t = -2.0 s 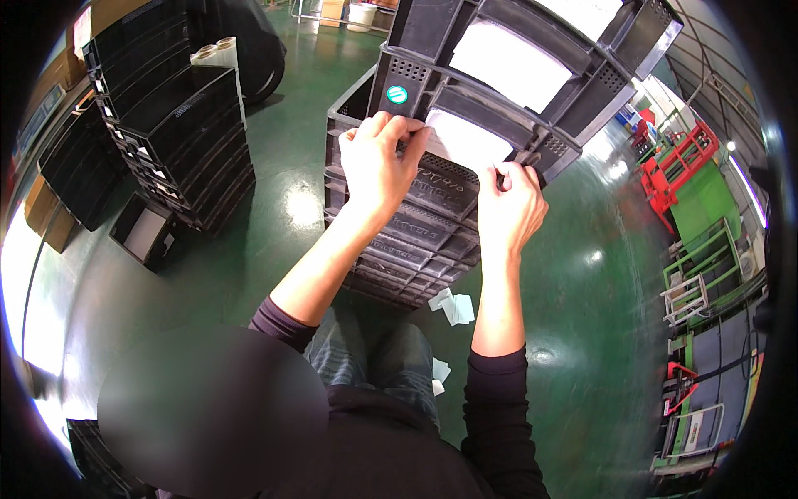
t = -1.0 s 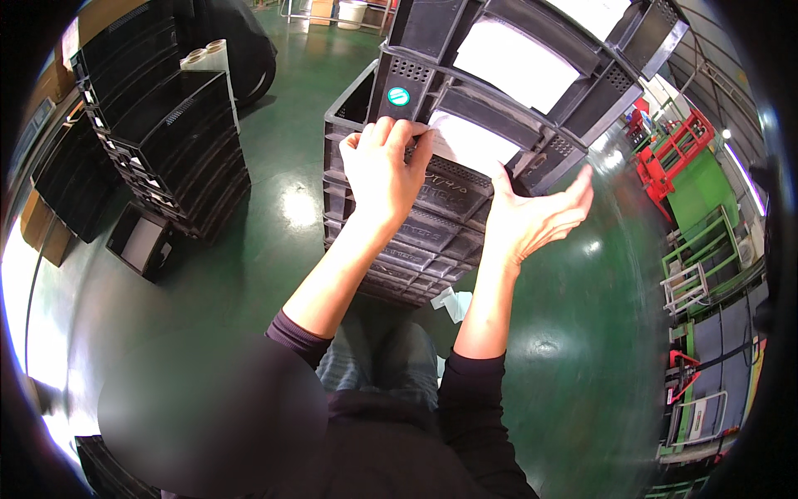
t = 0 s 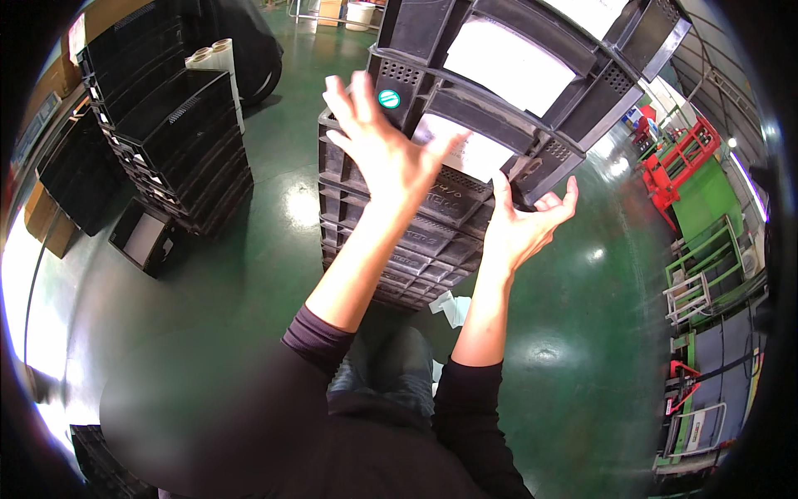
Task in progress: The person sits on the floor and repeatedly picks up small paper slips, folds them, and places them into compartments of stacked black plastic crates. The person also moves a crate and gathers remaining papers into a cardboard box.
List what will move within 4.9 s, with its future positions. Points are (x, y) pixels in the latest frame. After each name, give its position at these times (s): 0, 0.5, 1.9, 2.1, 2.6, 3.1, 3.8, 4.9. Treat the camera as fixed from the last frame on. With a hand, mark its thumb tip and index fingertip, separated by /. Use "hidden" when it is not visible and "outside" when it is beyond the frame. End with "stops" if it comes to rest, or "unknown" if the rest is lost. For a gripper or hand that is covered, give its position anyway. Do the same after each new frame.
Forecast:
stack of three black plastic crates: (509, 72) (509, 72) (509, 72) (509, 72) (515, 70) (523, 36) hidden hidden
left hand: (457, 132)/(352, 75) (422, 153)/(361, 64) (409, 156)/(360, 73) (338, 211)/(281, 154) (349, 80)/(348, 75) (407, 29)/(413, 40) unknown
right hand: (494, 174)/(573, 181) (471, 174)/(579, 174) (466, 203)/(552, 186) (521, 229)/(592, 224) (613, 100)/(588, 96) (578, 100)/(555, 100) (150, 33)/(144, 61) unknown

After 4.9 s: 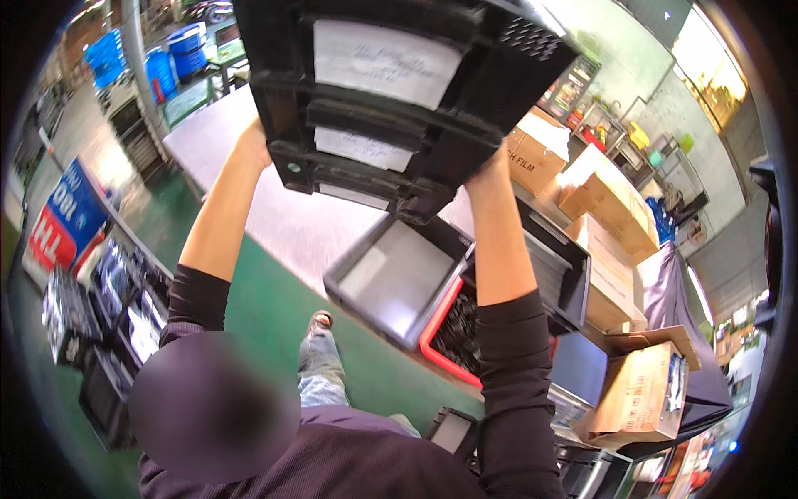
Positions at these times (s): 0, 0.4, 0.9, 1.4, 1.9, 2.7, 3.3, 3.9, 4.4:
stack of three black plastic crates: (387, 106) (392, 115) (447, 149) (454, 122) hidden hidden hidden hidden hidden
left hand: (284, 94)/(302, 100) (333, 130)/(342, 132) (379, 157)/(383, 159) (347, 106)/(353, 102) (508, 472)/(518, 465) unknown
right hand: (485, 110)/(462, 105) (439, 146)/(431, 145) (480, 185)/(473, 185) (467, 186)/(480, 186) (401, 484)/(412, 483) unknown

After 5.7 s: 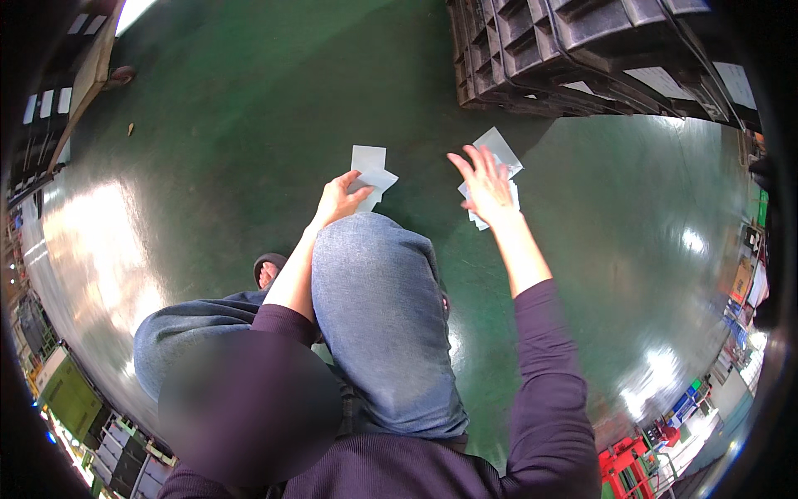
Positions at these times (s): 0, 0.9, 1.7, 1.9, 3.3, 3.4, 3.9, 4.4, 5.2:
bunch of light blue paper slips: (370, 175) (367, 171) (362, 177) (364, 171) (339, 173) (317, 158) (292, 136) (293, 129) hidden
small pile of light blue paper slips: (491, 203) (406, 171) hidden hidden hidden hidden hidden hidden hidden
pale paper slip: (499, 150) (499, 150) (452, 156) (377, 167) hidden hidden hidden hidden hidden
light blue paper slip: (351, 211) (351, 211) (351, 211) (351, 211) (351, 211) (351, 211) (376, 268) (325, 252) hidden
left hand: (369, 190)/(359, 174) (380, 175)/(382, 166) (357, 158)/(366, 146) (349, 145)/(370, 146) (351, 159)/(341, 142) (324, 144)/(314, 130) (293, 114)/(285, 105) (291, 108)/(282, 99) unknown
right hand: (461, 203)/(449, 158) (405, 179)/(409, 170) (452, 157)/(464, 144) (376, 167)/(384, 152) (373, 188)/(369, 167) (377, 230)/(366, 211) (386, 271)/(369, 264) (379, 228)/(369, 219) unknown

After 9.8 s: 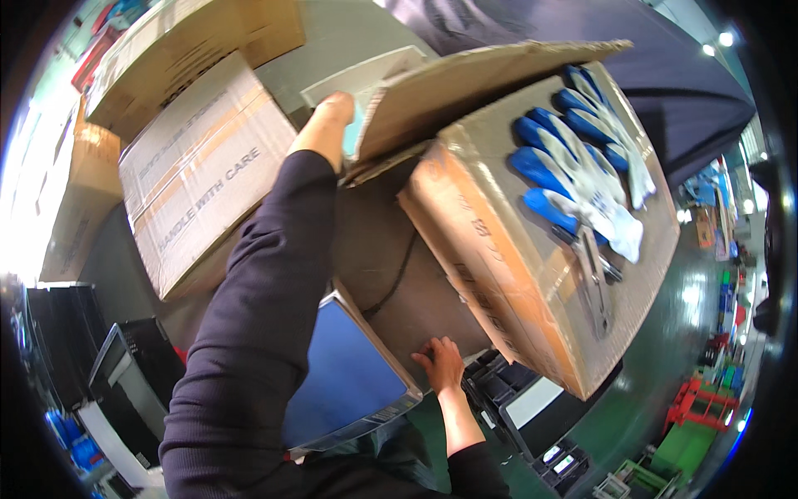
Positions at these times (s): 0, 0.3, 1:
left hand: (344, 113)/(346, 107) (318, 66)/(317, 60) outside
right hand: (413, 356)/(425, 353) (410, 350)/(421, 344) outside

